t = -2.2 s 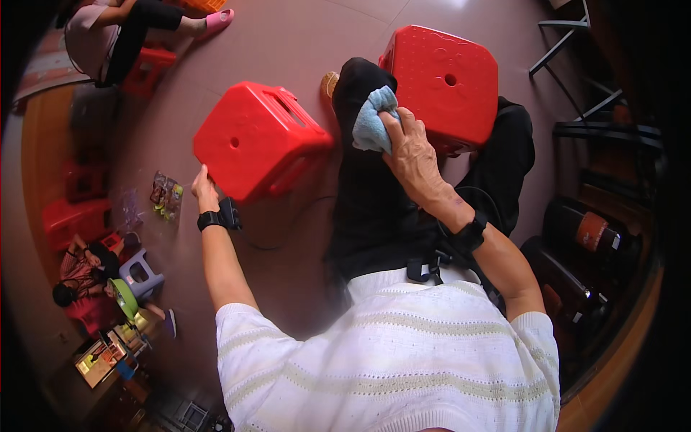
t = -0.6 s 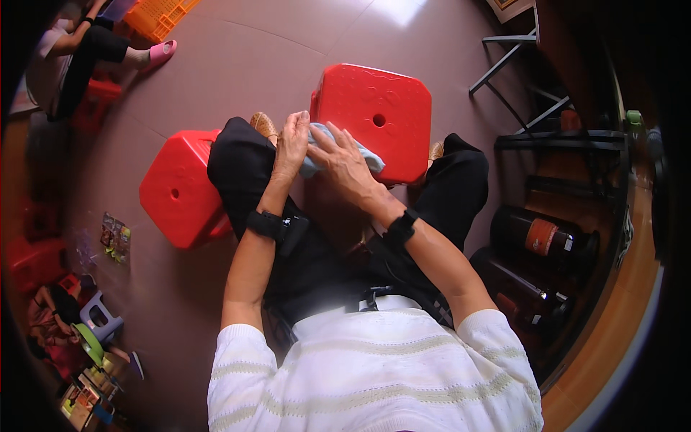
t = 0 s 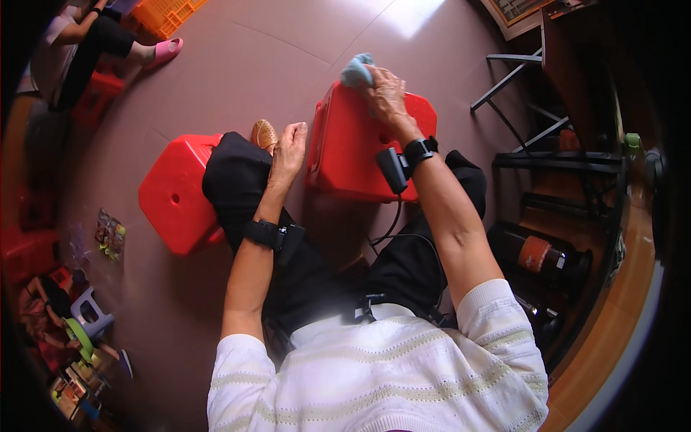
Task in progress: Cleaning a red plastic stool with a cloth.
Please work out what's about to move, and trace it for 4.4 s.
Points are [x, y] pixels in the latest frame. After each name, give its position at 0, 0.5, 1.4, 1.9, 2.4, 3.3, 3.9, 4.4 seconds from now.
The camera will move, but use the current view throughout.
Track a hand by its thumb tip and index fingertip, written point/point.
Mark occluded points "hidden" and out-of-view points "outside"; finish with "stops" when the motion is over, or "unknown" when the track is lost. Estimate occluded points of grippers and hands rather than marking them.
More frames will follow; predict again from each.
light blue cloth: [358, 71] [426, 134] [347, 91] [419, 125] [365, 143] [418, 99] [407, 180] [334, 187]
left hand: [303, 122]/[299, 125] [314, 127]/[314, 129] [308, 125]/[308, 128] [313, 125]/[315, 130] [322, 133]/[318, 132] [327, 142]/[319, 131] [319, 136]/[315, 133] [296, 118]/[302, 124]
right hand: [361, 84]/[364, 66] [416, 152]/[436, 132] [350, 110]/[351, 81] [416, 144]/[429, 121] [366, 162]/[366, 139] [416, 111]/[424, 95] [401, 203]/[416, 177] [347, 201]/[325, 188]

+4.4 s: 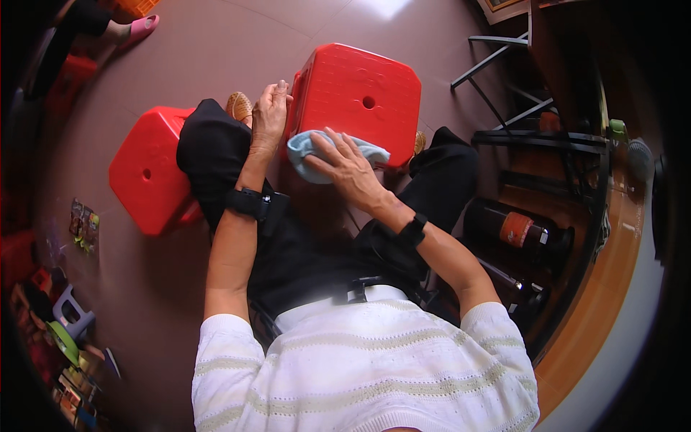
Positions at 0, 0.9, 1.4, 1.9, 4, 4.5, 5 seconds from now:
red plastic stool: [361, 106] [361, 106] [361, 107] [356, 107] [364, 108] [362, 104] [378, 97]
light blue cloth: [318, 154] [365, 52] [415, 119] [399, 128] [409, 127] [415, 124] [431, 120]
left hand: [280, 83]/[285, 91] [292, 85]/[293, 92] [300, 89]/[294, 92] [283, 85]/[297, 100] [289, 88]/[301, 97] [293, 85]/[296, 97] [294, 76]/[307, 81]
right hand: [332, 170]/[309, 156] [364, 56]/[373, 42] [410, 110]/[423, 106] [396, 121]/[396, 108] [417, 103]/[403, 104] [416, 105]/[404, 105] [433, 99]/[419, 96]

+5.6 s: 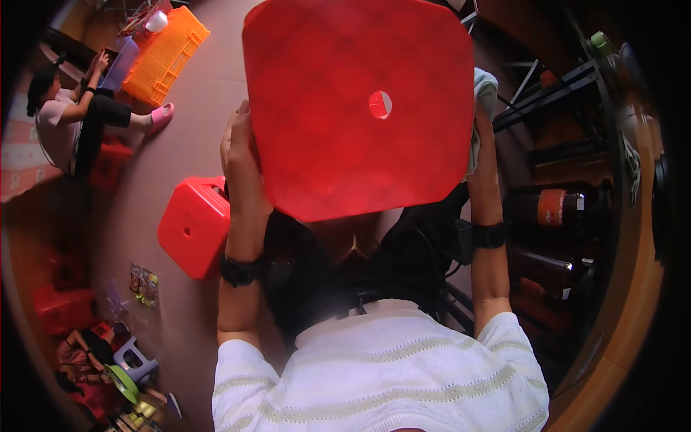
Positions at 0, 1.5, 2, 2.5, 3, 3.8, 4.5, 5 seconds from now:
red plastic stool: [360, 108] [343, 85] [329, 105] [338, 98] [338, 93] [336, 92] [332, 92] [311, 98]
light blue cloth: [482, 108] [267, 161] [237, 63] [238, 59] [342, 20] [249, 93] [402, 34] [374, 45]
left hand: [237, 107]/[260, 105] [263, 153]/[268, 136] [266, 132]/[285, 153] [258, 134]/[286, 142] [249, 135]/[280, 134] [250, 133]/[274, 130] [260, 145]/[256, 130] [238, 149]/[247, 139]
right hand: [465, 105]/[452, 93] [275, 170]/[248, 155] [250, 61]/[238, 47] [243, 66]/[230, 45] [349, 32]/[352, 5] [267, 101]/[240, 82] [423, 36]/[427, 17] [373, 52]/[391, 20]

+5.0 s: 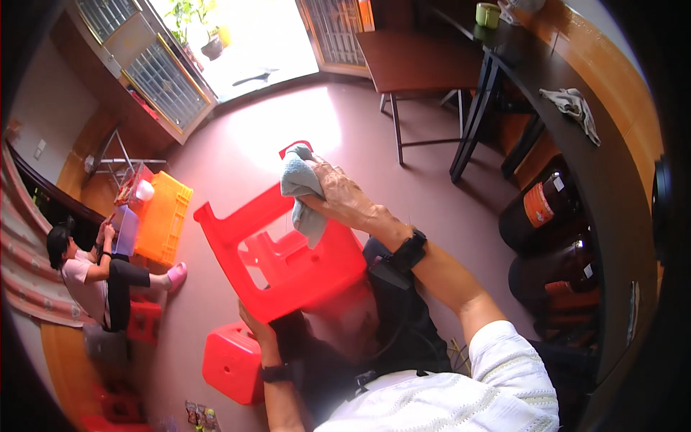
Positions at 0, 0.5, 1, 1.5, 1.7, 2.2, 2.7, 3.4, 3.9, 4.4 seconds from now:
red plastic stool: [285, 240] [281, 235] [281, 237] [304, 256] [295, 250] [290, 243] [284, 253] [291, 252] stops
light blue cloth: [302, 189] [351, 268] [325, 290] [255, 220] [255, 195] [315, 183] [342, 226] [268, 338] [334, 305] [324, 306]
left hand: [244, 297]/[249, 286] [323, 253]/[316, 255] [285, 267]/[289, 289] [269, 292]/[272, 314] [267, 291]/[274, 315] [247, 294]/[265, 312] [253, 316]/[258, 302] [282, 312]/[268, 313] [257, 310]/[267, 297] [265, 310]/[267, 300]
right hand: [303, 196]/[306, 158] [362, 294]/[355, 255] [337, 317]/[329, 272] [261, 219]/[246, 179] [260, 194]/[249, 158] [326, 190]/[317, 166] [347, 233]/[360, 225] [283, 344]/[258, 338] [353, 302]/[329, 298] [346, 312]/[318, 294]

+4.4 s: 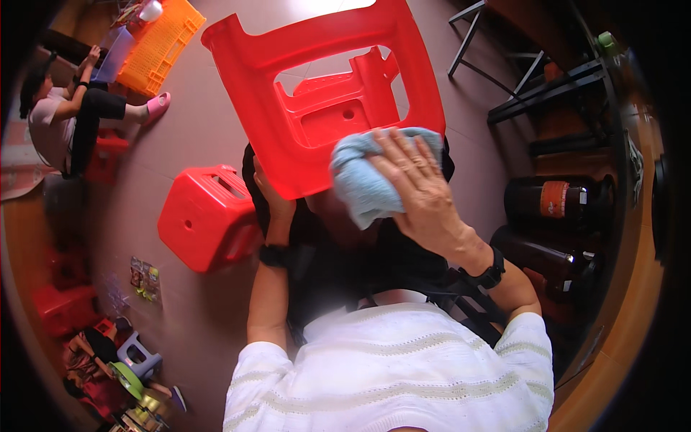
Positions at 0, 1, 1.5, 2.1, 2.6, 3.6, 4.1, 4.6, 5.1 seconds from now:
red plastic stool: [330, 99] [348, 96] [336, 96] [339, 94] [324, 92] [333, 92] [331, 87] [333, 91] [333, 85]
light blue cloth: [369, 175] [234, 63] [305, 57] [396, 20] [414, 127] [374, 8] [392, 59] [368, 4] [434, 138]
left hand: [270, 160]/[273, 148] [285, 155]/[286, 155] [275, 147]/[288, 172] [270, 150]/[276, 135] [250, 165]/[253, 158] [395, 124]/[373, 134] [394, 127]/[374, 132] [395, 126]/[373, 137] [395, 131]/[373, 139]
right hand: [389, 193]/[373, 157] [252, 39]/[235, 21] [336, 50]/[301, 21] [413, 20]/[421, 23] [431, 148]/[437, 103] [386, 8]/outside [407, 74]/[411, 36] [383, 0]/outside [435, 163]/[433, 142]

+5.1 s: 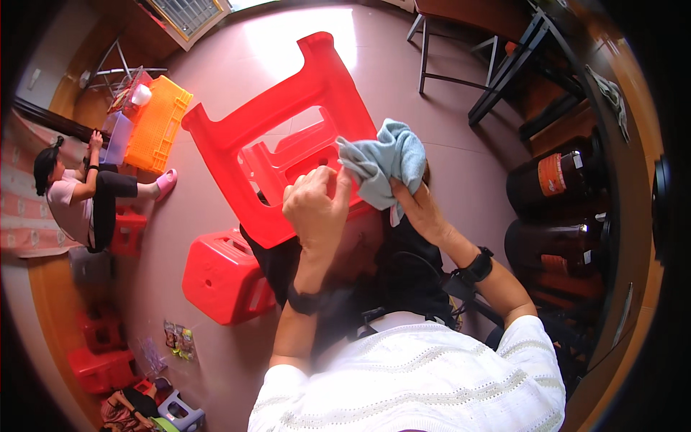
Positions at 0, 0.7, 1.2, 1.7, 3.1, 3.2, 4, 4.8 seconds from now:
red plastic stool: [283, 146] [306, 141] [284, 150] [299, 139] [290, 148] [290, 147] [291, 148] [283, 145]
light blue cloth: [387, 162] [323, 218] [375, 166] [250, 227] [261, 108] [250, 115] [309, 54] [362, 155]
left hand: [343, 169]/[330, 181] [252, 212]/[267, 211] [224, 210]/[240, 196] [240, 210]/[255, 194] [228, 196]/[244, 186] [229, 196]/[244, 186] [224, 198]/[243, 190] [226, 195]/[202, 188]
right hand: [392, 185]/[389, 166] [345, 226]/[329, 194] [381, 182]/[381, 144] [270, 241]/[236, 207] [286, 111]/[282, 89] [275, 120]/[270, 99] [319, 54]/[309, 35] [379, 157]/[359, 128]

